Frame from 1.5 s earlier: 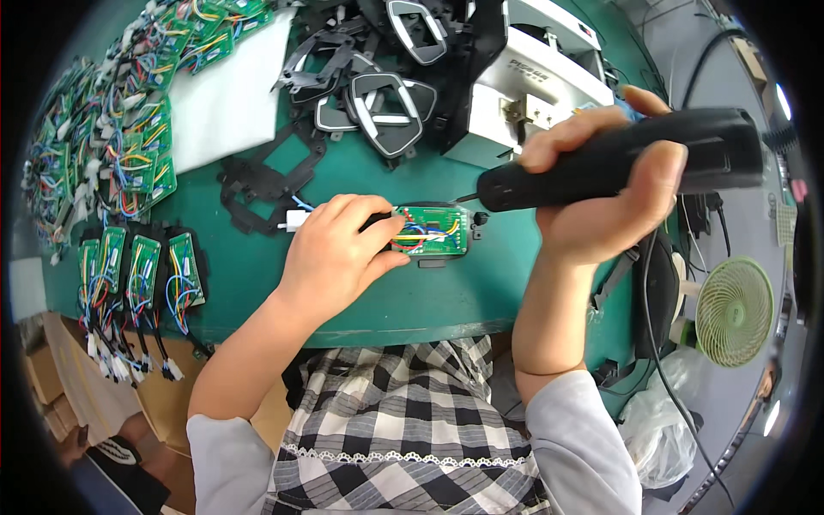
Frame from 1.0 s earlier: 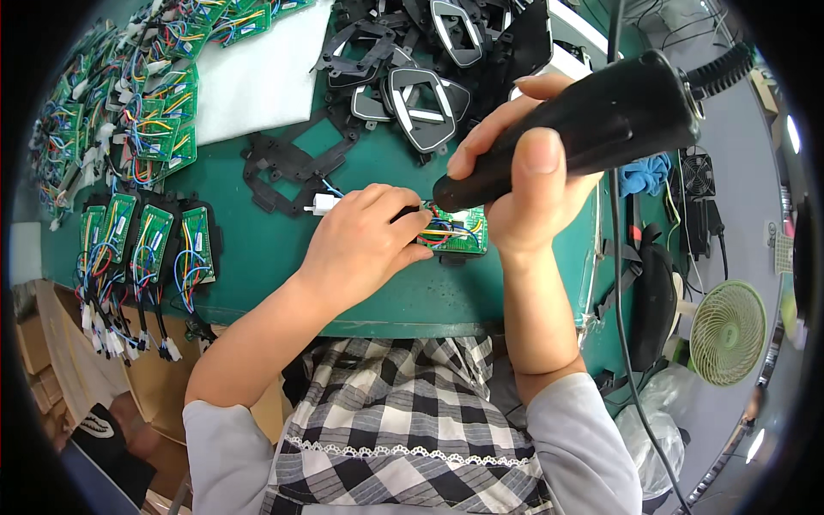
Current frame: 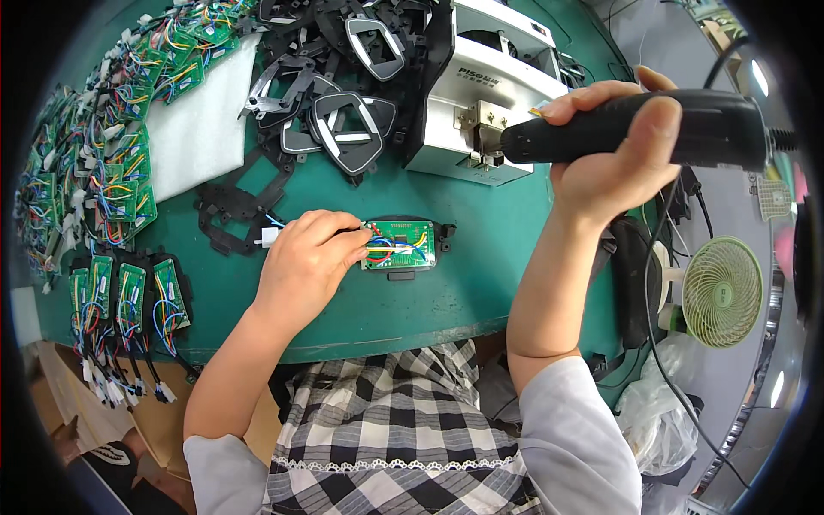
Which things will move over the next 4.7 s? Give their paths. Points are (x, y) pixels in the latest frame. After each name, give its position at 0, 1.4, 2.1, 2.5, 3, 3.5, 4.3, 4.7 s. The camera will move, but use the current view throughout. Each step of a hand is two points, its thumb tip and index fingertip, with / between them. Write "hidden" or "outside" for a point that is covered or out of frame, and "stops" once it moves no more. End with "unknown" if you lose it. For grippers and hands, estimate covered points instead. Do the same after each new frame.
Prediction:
black electric screwdriver: (631, 129) (548, 216) (627, 134) (629, 152) (593, 180) (465, 200) (586, 177) (571, 164)
wired green circuit board in black frame: (399, 245) (390, 241) (397, 243) (399, 241) (400, 241) (382, 239) (375, 237) (77, 294)
left hand: (360, 254)/(364, 235) (373, 260)/(362, 249) (369, 275)/(363, 232) (359, 249)/(365, 231) (361, 248)/(367, 232) (367, 244)/(367, 234) (371, 266)/(354, 222) (85, 289)/(65, 280)
right hand: (664, 96)/(624, 69) (668, 245)/(596, 117) (677, 110)/(638, 64) (670, 116)/(651, 85) (669, 176)/(600, 88) (432, 245)/(434, 120) (670, 168)/(612, 104) (641, 148)/(587, 103)

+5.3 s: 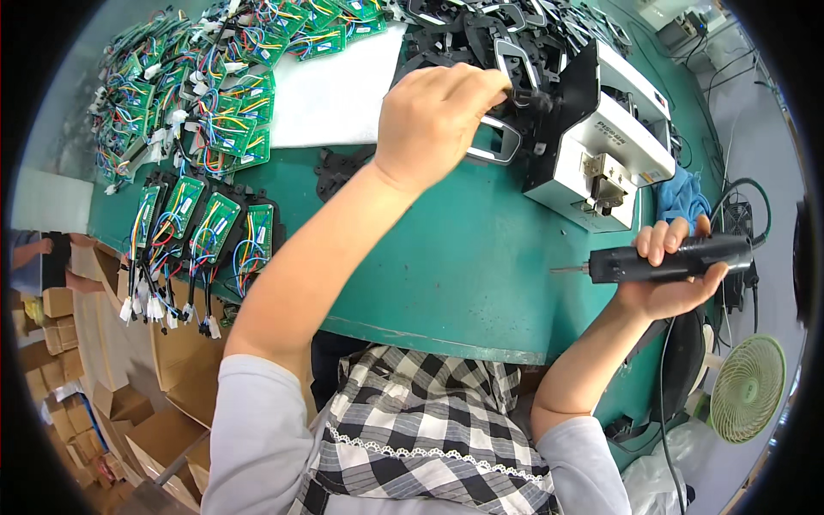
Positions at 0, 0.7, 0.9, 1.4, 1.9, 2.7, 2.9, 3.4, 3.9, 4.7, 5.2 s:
black electric screwdriver: (669, 260) (674, 267) (670, 264) (667, 260) (677, 264) (700, 220) (699, 259) (670, 254) (661, 245) (728, 231) (699, 236)
black and silver plastic frame: (512, 95) (502, 278) (502, 278) (502, 278) (502, 278) (502, 278) (502, 278) (502, 278) (502, 278) (516, 269) (517, 260)
green circuit board with wires: hidden (282, 29) (285, 27) (377, 96) (363, 95) (457, 183) (487, 215) (497, 272) (499, 272) (504, 266) (506, 256)
left hand: (491, 98)/(496, 88) (262, 57)/(303, 6) (279, 44)/(288, 13) (390, 115)/(377, 66) (324, 118)/(339, 82) outside (440, 247)/(454, 200) (467, 298)/(482, 262) (469, 297)/(484, 264) (472, 294)/(488, 256) (477, 286)/(488, 248)
right hand: (726, 276)/(705, 213) (727, 276)/(706, 213) (726, 273)/(702, 209) (721, 268)/(695, 207) (726, 279)/(706, 215) (737, 215)/(704, 153) (749, 273)/(725, 204) (691, 263)/(674, 197) (665, 245)/(656, 189) (763, 237)/(746, 176) (731, 224)/(704, 172)

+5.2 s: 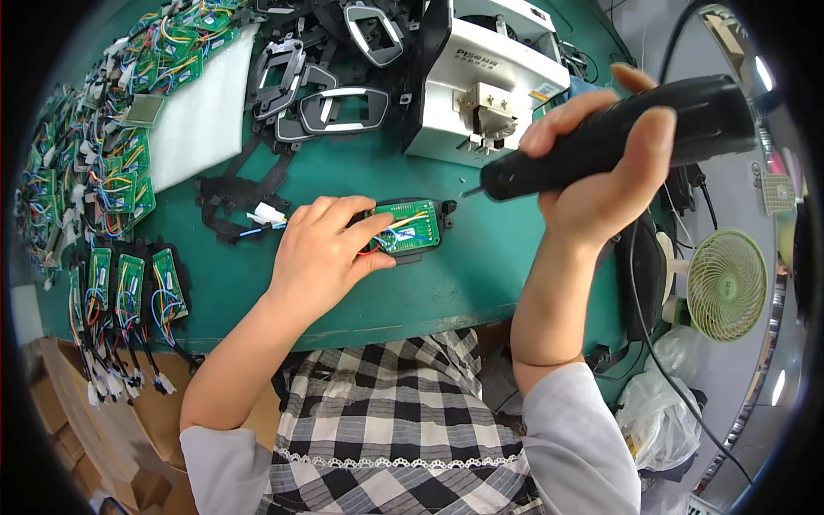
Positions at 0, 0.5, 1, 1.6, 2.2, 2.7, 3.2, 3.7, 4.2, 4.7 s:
black electric screwdriver: (618, 142) (568, 196) (651, 157) (595, 130) (461, 102) (638, 115) (631, 97) (503, 179) (458, 185) (558, 170)
black and silver plastic frame: (408, 228) (408, 229) (412, 234) (405, 233) (401, 233) (405, 236) (407, 235) (395, 238) (391, 245) (402, 228)
green circuit board with wires: (404, 225) (405, 226) (408, 231) (402, 231) (400, 230) (402, 233) (404, 234) (391, 233) (384, 236) (397, 229)
left hand: (383, 266)/(382, 222) (382, 264)/(381, 220) (379, 260)/(378, 218) (379, 261)/(372, 228) (384, 259)/(378, 230) (385, 267)/(376, 228) (372, 241)/(366, 232) (371, 233)/(370, 224) (374, 231)/(371, 223) (401, 254)/(397, 207)
right hand: (659, 114)/(608, 67) (560, 201)/(549, 133) (716, 157)/(669, 88) (653, 114)/(588, 54) (385, 125)/(408, 64) (695, 82)/(639, 38) (653, 52)/(620, 33) (520, 194)/(476, 95) (407, 242)/(415, 115) (652, 143)/(569, 81)

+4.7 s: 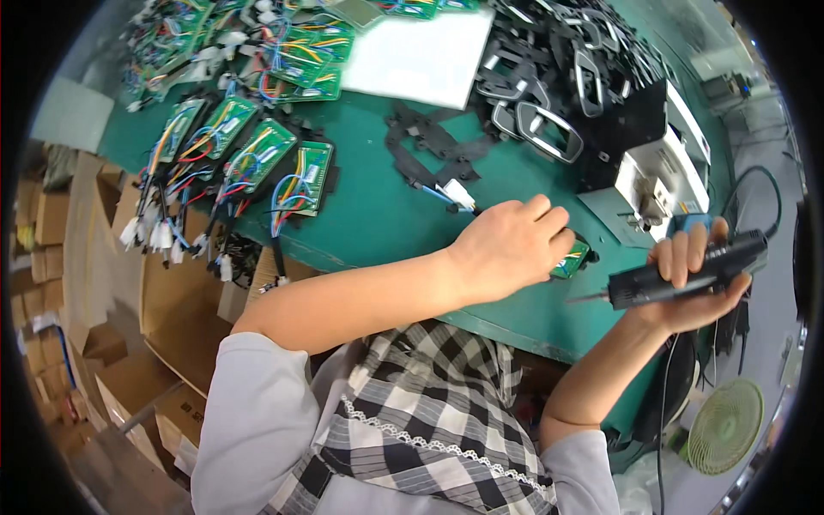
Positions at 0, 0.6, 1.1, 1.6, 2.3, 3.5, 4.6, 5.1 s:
black electric screwdriver: (686, 272) (675, 245) (683, 267) (677, 262) (695, 290) (683, 276) stops
black and silver plastic frame: (570, 256) (175, 122) stops
green circuit board with wires: (565, 255) (173, 122) stops
black and silver plastic frame: (548, 131) (548, 131) (570, 126) (510, 255) (492, 270) (549, 267) stops
black plastic frame: hidden hidden hidden (517, 119) (538, 128) stops
bunch of wired green circuit boards: (306, 57) (306, 57) (306, 57) (306, 57) (306, 57) (306, 57) outside (367, 15)
left hand: (536, 275)/(558, 236) (351, 87)/(342, 56) (560, 148)/(556, 109) (527, 129)/(523, 92) (498, 251)/(500, 234) (273, 19)/(313, 1) outside (259, 61)/(291, 4)
right hand: (746, 282)/(723, 216) (724, 251)/(701, 203) (727, 278)/(709, 223) (722, 274)/(702, 216) (733, 306)/(724, 250) (723, 285)/(711, 236) stops

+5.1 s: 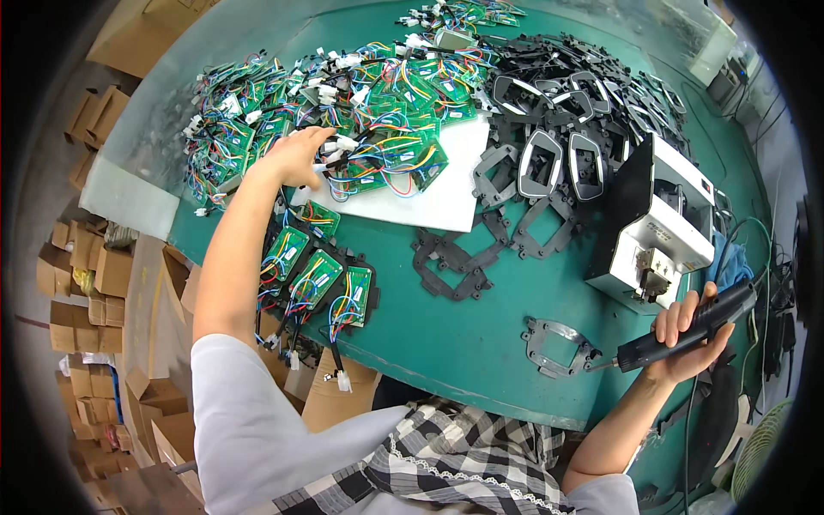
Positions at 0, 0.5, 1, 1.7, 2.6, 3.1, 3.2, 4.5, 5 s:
green circuit board with wires: hidden hidden hidden hidden hidden hidden hidden (434, 114) (272, 26)
bunch of wired green circuit boards: (390, 152) (415, 133) (432, 123) (459, 127) stops
green circuit board with wires: (321, 219) (321, 219) (321, 219) (304, 183) (454, 173) (447, 164) (455, 151) (487, 159) (487, 159)
left hand: (315, 184)/(331, 130) (345, 115)/(343, 92) (374, 137)/(373, 103) (291, 185)/(287, 173) (435, 139)/(434, 127) (403, 148)/(403, 128) (397, 131)/(390, 120) (428, 135)/(425, 101) (291, 17)/(291, 7)

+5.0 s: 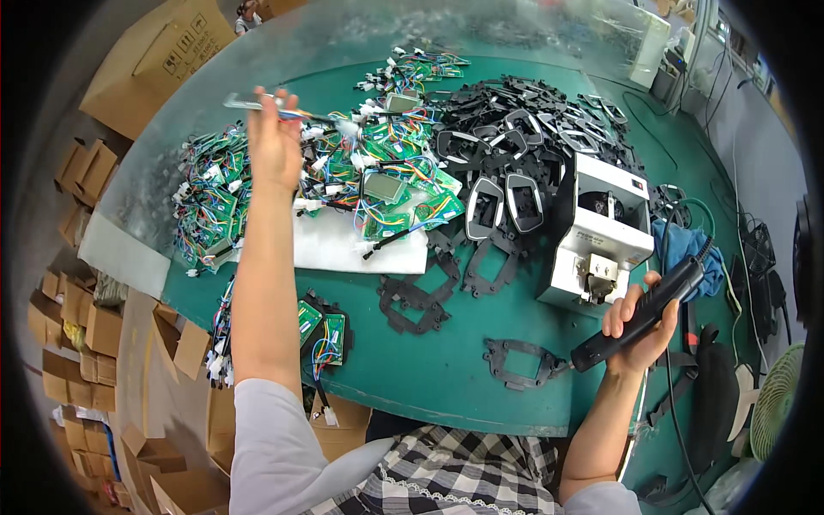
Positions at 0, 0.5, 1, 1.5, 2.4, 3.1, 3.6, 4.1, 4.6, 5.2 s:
black electric screwdriver: (640, 314) (652, 321) (687, 279) (678, 291) (634, 312) (695, 284) (678, 276) (642, 322) (621, 345) (677, 273)
black and silver plastic frame: (523, 364) (523, 364) (523, 364) (523, 364) (525, 364) (527, 360) (529, 350) stops
green circuit board with wires: (252, 106) (506, 353) (504, 348) (510, 340) (523, 362) (525, 358) (526, 347) stops
left hand: (267, 99)/(266, 87) (486, 381)/(488, 346) (485, 365)/(488, 338) (492, 361)/(490, 331) (505, 381)/(510, 353) (494, 380)/(510, 348) (500, 369)/(512, 338) (503, 368)/(512, 339) (502, 362)/(511, 337) (502, 366)/(500, 342)
right hand: (678, 300)/(649, 275) (695, 312)/(669, 278) (687, 263)/(686, 233) (677, 272)/(682, 234) (614, 312)/(622, 275) (718, 274)/(708, 225) (685, 255)/(686, 219) (640, 324)/(644, 274) (598, 364)/(612, 302) (685, 256)/(686, 214)

